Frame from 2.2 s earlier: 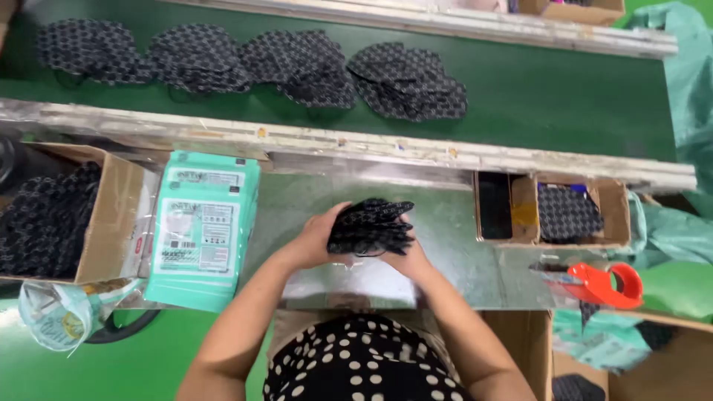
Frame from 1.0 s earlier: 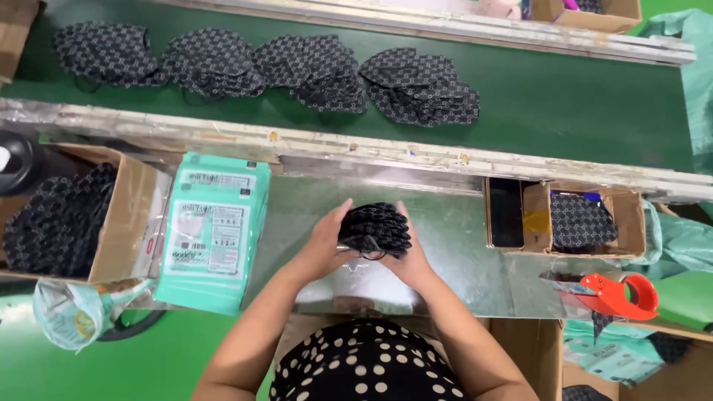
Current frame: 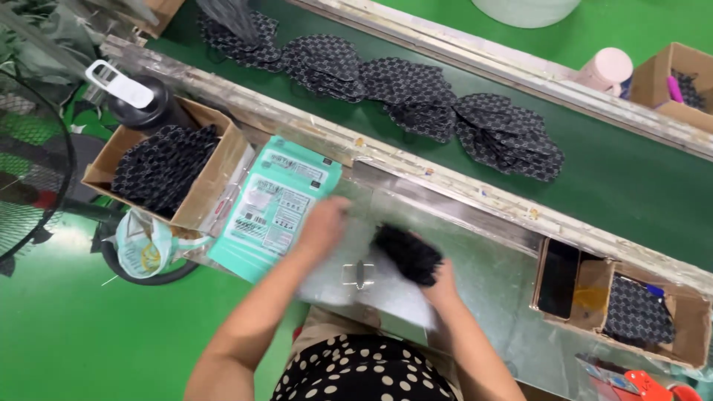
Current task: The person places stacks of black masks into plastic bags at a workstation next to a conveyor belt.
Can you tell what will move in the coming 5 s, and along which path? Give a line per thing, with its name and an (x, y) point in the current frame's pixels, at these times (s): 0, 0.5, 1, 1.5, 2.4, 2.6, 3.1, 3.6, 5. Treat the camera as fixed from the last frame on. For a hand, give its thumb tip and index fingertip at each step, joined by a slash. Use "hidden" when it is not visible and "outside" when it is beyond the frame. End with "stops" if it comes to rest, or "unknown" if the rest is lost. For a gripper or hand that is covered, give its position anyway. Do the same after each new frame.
stack of black patterned masks: (408, 254) (411, 262) (420, 242) (413, 257) (388, 261) (396, 277) (396, 289) (531, 199) hidden
stack of black patterned masks: (507, 136) (507, 136) (507, 136) (507, 136) (507, 136) (507, 136) (507, 136) (507, 136) (423, 255)
teal plastic mask bag: (271, 217) (270, 223) (360, 213) (385, 247) (399, 250) (412, 272) (411, 289) (551, 199) hidden
left hand: (340, 218)/(345, 205) (289, 192)/(282, 189) (366, 258)/(372, 250) (383, 229)/(383, 229) (387, 224)/(386, 223) (407, 263)/(406, 256) (410, 264)/(411, 257) (396, 238)/(392, 207) (389, 263)/(410, 221)
right hand: (408, 260)/(412, 239) (420, 264)/(419, 252) (405, 249)/(418, 233) (393, 280)/(397, 264) (400, 287)/(401, 272) (417, 274)/(425, 255) (416, 272)/(416, 266) (565, 244)/(550, 257) (417, 303)/(471, 248)

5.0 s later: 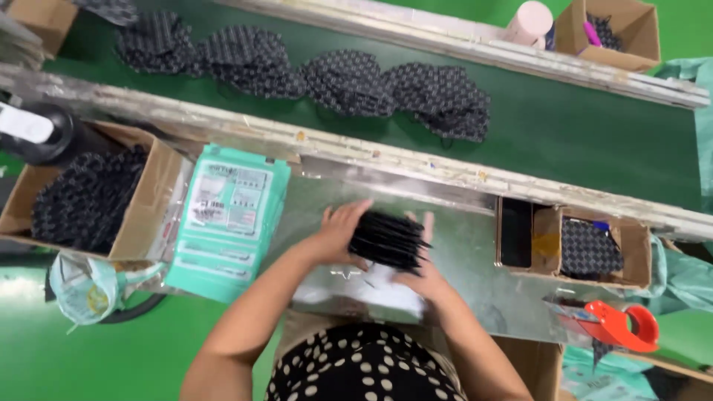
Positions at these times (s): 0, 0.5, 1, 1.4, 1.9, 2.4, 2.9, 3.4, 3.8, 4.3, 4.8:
stack of black patterned masks: (388, 239) (382, 243) (388, 242) (415, 220) (396, 245) (372, 262) (374, 285) (391, 286) (685, 170) (697, 161) (697, 161)
stack of black patterned masks: (440, 100) (440, 100) (440, 100) (440, 100) (440, 100) (440, 100) (440, 100) (440, 100) (440, 100) (531, 127) (398, 240)
teal plastic mask bag: (232, 197) (232, 197) (232, 203) (330, 213) (358, 264) (372, 255) (377, 285) (389, 286) (663, 164) (698, 163) (698, 163)
left hand: (358, 253)/(370, 207) (338, 237)/(350, 221) (246, 173)/(241, 165) (347, 235)/(346, 232) (355, 230)/(353, 225) (363, 220)/(358, 221) (379, 257)/(380, 252) (372, 254)/(376, 248) (368, 248)/(366, 225) (376, 265)/(374, 248) (357, 231)/(367, 215)
right hand: (390, 287)/(433, 224) (381, 251)/(382, 232) (393, 255)/(389, 242) (394, 236)/(396, 228) (390, 260)/(387, 250) (395, 268)/(392, 254) (393, 264)/(389, 256) (404, 269)/(409, 264) (586, 179)/(573, 171) (528, 147)/(578, 117) (436, 258)/(461, 212)

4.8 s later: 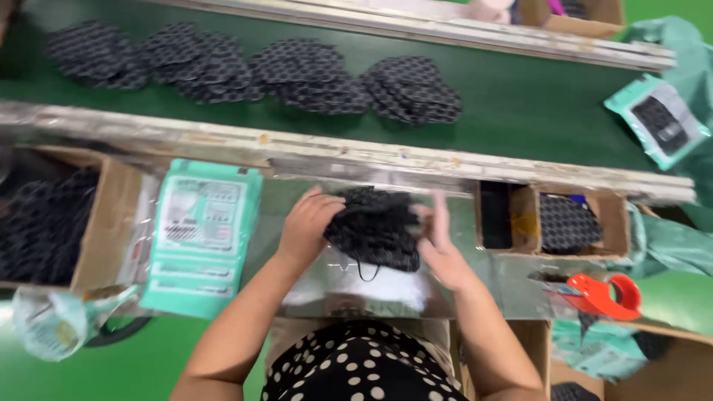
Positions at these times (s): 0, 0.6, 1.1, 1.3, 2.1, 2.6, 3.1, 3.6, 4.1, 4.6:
stack of black patterned masks: (374, 228) (356, 255) (355, 252) (358, 244) (367, 230) (345, 273) (354, 277) (616, 107) (656, 103) (656, 103)
stack of black patterned masks: (412, 90) (412, 90) (412, 90) (412, 90) (412, 90) (412, 90) (412, 90) (412, 90) (412, 88) (365, 220)
teal plastic mask bag: (206, 212) (206, 212) (199, 221) (194, 211) (345, 256) (357, 267) (361, 277) (599, 102) (654, 99) (654, 99)
left hand: (334, 223)/(341, 206) (337, 264)/(351, 223) (219, 174)/(214, 166) (230, 175)/(224, 175) (333, 215)/(331, 210) (356, 228)/(348, 227) (359, 237)/(355, 236) (356, 250)/(348, 216) (335, 240)/(321, 210) (328, 231)/(343, 213)
right hand: (415, 242)/(437, 192) (357, 272)/(353, 234) (370, 258)/(365, 230) (369, 253)/(363, 229) (375, 238)/(369, 228) (378, 247)/(383, 237) (373, 245)/(378, 244) (505, 121)/(497, 117) (420, 106)/(468, 60) (413, 254)/(432, 187)

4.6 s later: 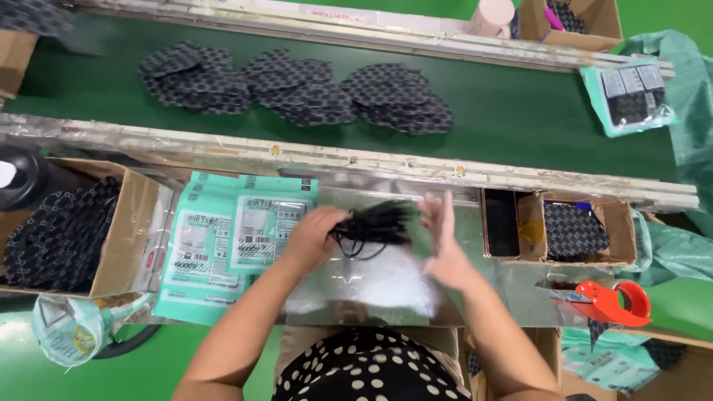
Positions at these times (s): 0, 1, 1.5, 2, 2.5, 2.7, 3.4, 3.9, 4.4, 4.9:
stack of black patterned masks: (373, 225) (381, 238) (386, 222) (386, 231) (369, 276) (351, 264) (374, 274) (592, 115) stops
stack of black patterned masks: (398, 98) (398, 98) (398, 98) (398, 98) (398, 98) (398, 98) (398, 98) (398, 98) (450, 115) (394, 248)
teal plastic mask bag: (273, 224) (279, 224) (306, 210) (347, 265) (366, 285) (364, 270) (383, 275) (595, 111) stops
teal plastic mask bag: hidden hidden hidden (339, 214) (339, 214) (339, 214) (339, 214) (336, 234) (307, 222) (306, 215)
left hand: (336, 237)/(351, 219) (292, 192)/(283, 181) (330, 224)/(334, 214) (344, 227)/(332, 196) (382, 252)/(376, 248) (345, 216)/(338, 222) (367, 244)/(365, 240) (381, 288)/(373, 247) (347, 242)/(341, 213) (371, 271)/(376, 212)
right hand: (422, 258)/(439, 192) (387, 259)/(387, 238) (379, 248)/(379, 230) (372, 254)/(372, 242) (352, 288)/(344, 267) (377, 268)/(373, 261) (404, 250)/(406, 248) (452, 87)/(495, 71) (444, 143)/(493, 107) (389, 275)/(420, 216)

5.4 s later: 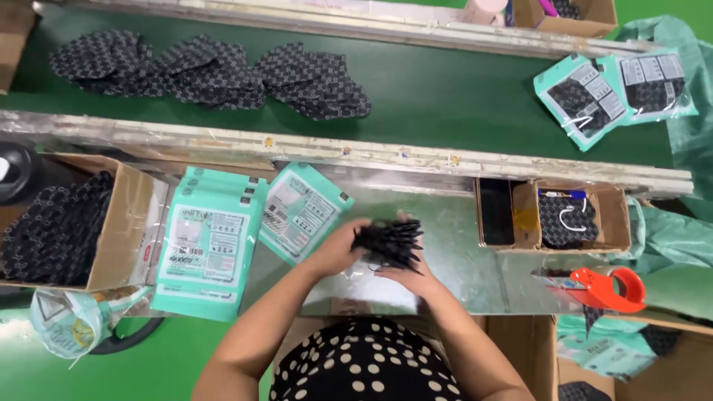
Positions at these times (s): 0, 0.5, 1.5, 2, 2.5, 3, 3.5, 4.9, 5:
stack of black patterned masks: (389, 244) (409, 249) (370, 292) (369, 266) (358, 276) (369, 298) (369, 298) (634, 73) (634, 73)
stack of black patterned masks: (312, 81) (312, 81) (312, 81) (312, 81) (312, 81) (312, 81) (312, 81) (416, 67) (416, 62)
teal plastic mask bag: (302, 213) (307, 214) (364, 317) (361, 287) (363, 262) (373, 296) (374, 292) (637, 67) (637, 67)
left hand: (366, 251)/(370, 218) (328, 197)/(323, 183) (367, 240)/(369, 241) (353, 235)/(352, 238) (349, 222)/(349, 222) (368, 266)/(372, 260) (371, 265)/(370, 254) (417, 89)/(425, 69) (414, 86)/(426, 66)
right hand: (378, 272)/(402, 217) (400, 255)/(395, 240) (373, 305)/(371, 283) (381, 276)/(375, 261) (375, 279)/(374, 264) (379, 260)/(378, 257) (385, 264)/(387, 260) (416, 244)/(420, 232) (425, 243)/(438, 220)

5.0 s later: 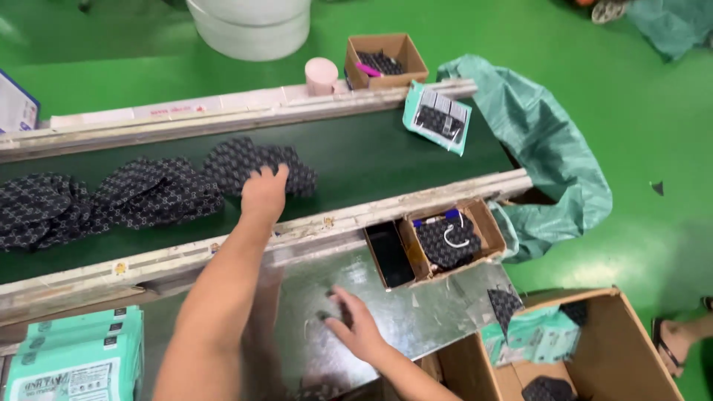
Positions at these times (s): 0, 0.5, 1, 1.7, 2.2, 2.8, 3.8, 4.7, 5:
stack of black patterned masks: (258, 169) (290, 381) (274, 388) (286, 355) (281, 367) (310, 355) (336, 346) (323, 348) (258, 366)
teal plastic mask bag: (76, 365) (76, 365) (76, 365) (76, 365) (76, 365) (67, 376) (71, 367) (83, 384) (195, 356)
left hand: (275, 185)/(281, 167) (281, 394)/(261, 345) (270, 381)/(259, 328) (281, 348)/(281, 322) (236, 384)/(233, 345) (111, 348)/(106, 340) (115, 355)/(97, 347) (154, 352)/(148, 341) (232, 400)/(233, 382)
right hand: (328, 326)/(332, 299) (308, 378)/(303, 340) outside/(282, 354) (304, 356)/(304, 346) (290, 369)/(282, 338) (328, 338)/(312, 324) (349, 354)/(348, 334) (321, 365)/(321, 341) (259, 385)/(256, 369)

